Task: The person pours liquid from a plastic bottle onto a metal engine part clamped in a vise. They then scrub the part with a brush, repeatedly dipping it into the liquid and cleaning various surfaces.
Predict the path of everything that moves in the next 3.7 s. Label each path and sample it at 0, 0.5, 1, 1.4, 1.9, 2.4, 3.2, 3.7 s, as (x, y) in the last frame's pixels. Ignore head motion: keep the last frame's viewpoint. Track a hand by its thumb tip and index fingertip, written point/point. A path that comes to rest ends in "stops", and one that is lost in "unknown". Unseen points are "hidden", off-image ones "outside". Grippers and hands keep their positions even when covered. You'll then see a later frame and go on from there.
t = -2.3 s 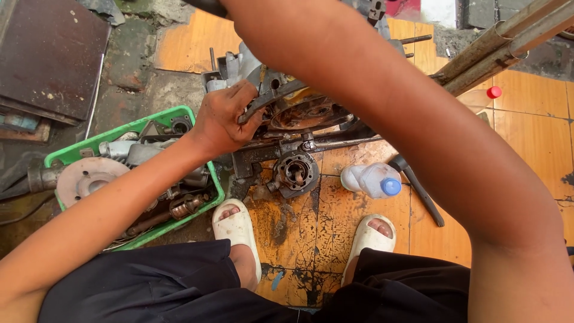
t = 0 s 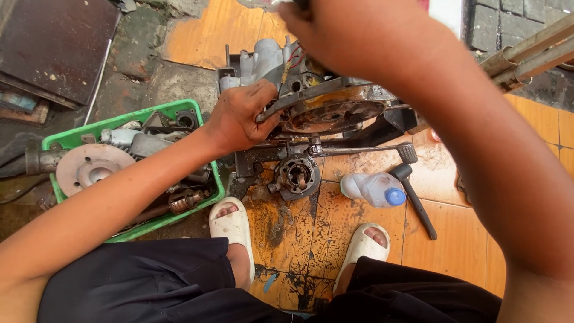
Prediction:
paintbrush with yellow ferrule and dark-tipped handle: (302, 4) (329, 11) (364, 27) (396, 23) (410, 28) (391, 11) (329, 30) (304, 48)
right hand: (307, 1)/(336, 25) (308, 17)/(338, 27) outside/(411, 36) outside/(410, 17) outside/(419, 14) outside/(402, 8) (304, 3)/(324, 13) (278, 30)/(301, 18)

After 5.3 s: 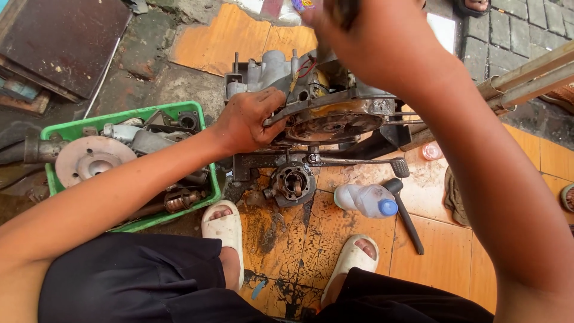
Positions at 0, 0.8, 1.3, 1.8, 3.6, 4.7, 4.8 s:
paintbrush with yellow ferrule and dark-tipped handle: (337, 22) (327, 20) (344, 33) (359, 45) hidden (237, 111) (249, 137)
left hand: (288, 116)/(280, 109) (288, 116)/(278, 109) (287, 116)/(275, 111) (287, 116)/(273, 112) (286, 127)/(284, 100) (229, 118)/(237, 123) (243, 136)/(249, 140)
right hand: (317, 22)/(342, 32) (303, 20)/(331, 30) unknown

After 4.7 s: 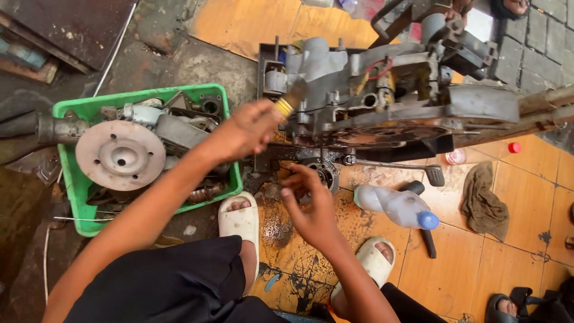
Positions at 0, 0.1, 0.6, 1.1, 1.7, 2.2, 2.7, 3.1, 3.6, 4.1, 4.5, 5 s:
paintbrush with yellow ferrule and dark-tipped handle: (283, 109) (291, 137) (273, 125) (278, 146) (283, 139) (302, 168) (302, 179) (319, 170) (294, 177) (320, 179) (301, 173) (304, 178)
left hand: (275, 116)/(280, 121) (287, 136)/(289, 140) (269, 130)/(271, 135) (272, 151)/(275, 155) (286, 149)/(287, 131) (299, 173)/(303, 150) (431, 138)/(435, 84) (430, 135)/(410, 107) (427, 134)/(406, 110) (423, 131)/(408, 105) (425, 134)/(413, 104) (418, 136)/(410, 105)
right hand: (286, 192)/(289, 167) (295, 187)/(295, 169) (297, 195)/(293, 190) (304, 192)/(299, 188) (294, 193)/(289, 189) (306, 165)/(300, 159) (302, 171)/(297, 177) (316, 172)/(308, 174) (293, 177)/(285, 175) (317, 178)/(309, 177) (300, 172)/(292, 175) (300, 173)/(292, 168)

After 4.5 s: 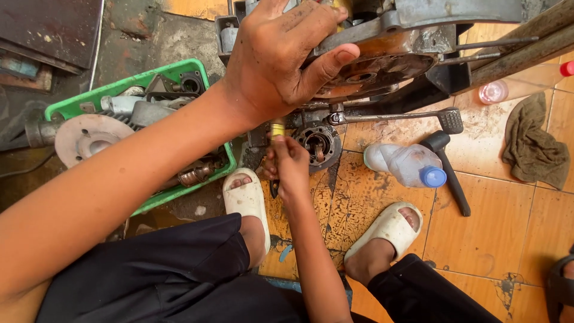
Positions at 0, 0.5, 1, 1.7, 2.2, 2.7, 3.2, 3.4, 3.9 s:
paintbrush with yellow ferrule and dark-tipped handle: (277, 142) (280, 147) (282, 141) (309, 153) (299, 136) (308, 137) (285, 134) (254, 137) (262, 140)
left hand: (350, 63)/(341, 27) (346, 68)/(339, 29) (344, 66)/(336, 30) (343, 69)/(337, 32) (344, 65)/(336, 32) (346, 61)/(337, 25) (344, 65)/(337, 31) (344, 65)/(332, 36) (343, 65)/(322, 43)
right hand: (276, 142)/(267, 145) (274, 142)/(266, 138) (277, 139)/(269, 140) (308, 157)/(305, 164) (297, 139)/(295, 136) (296, 135)/(290, 134) (278, 137)/(271, 135) (249, 139)/(247, 149) (259, 139)/(254, 146)

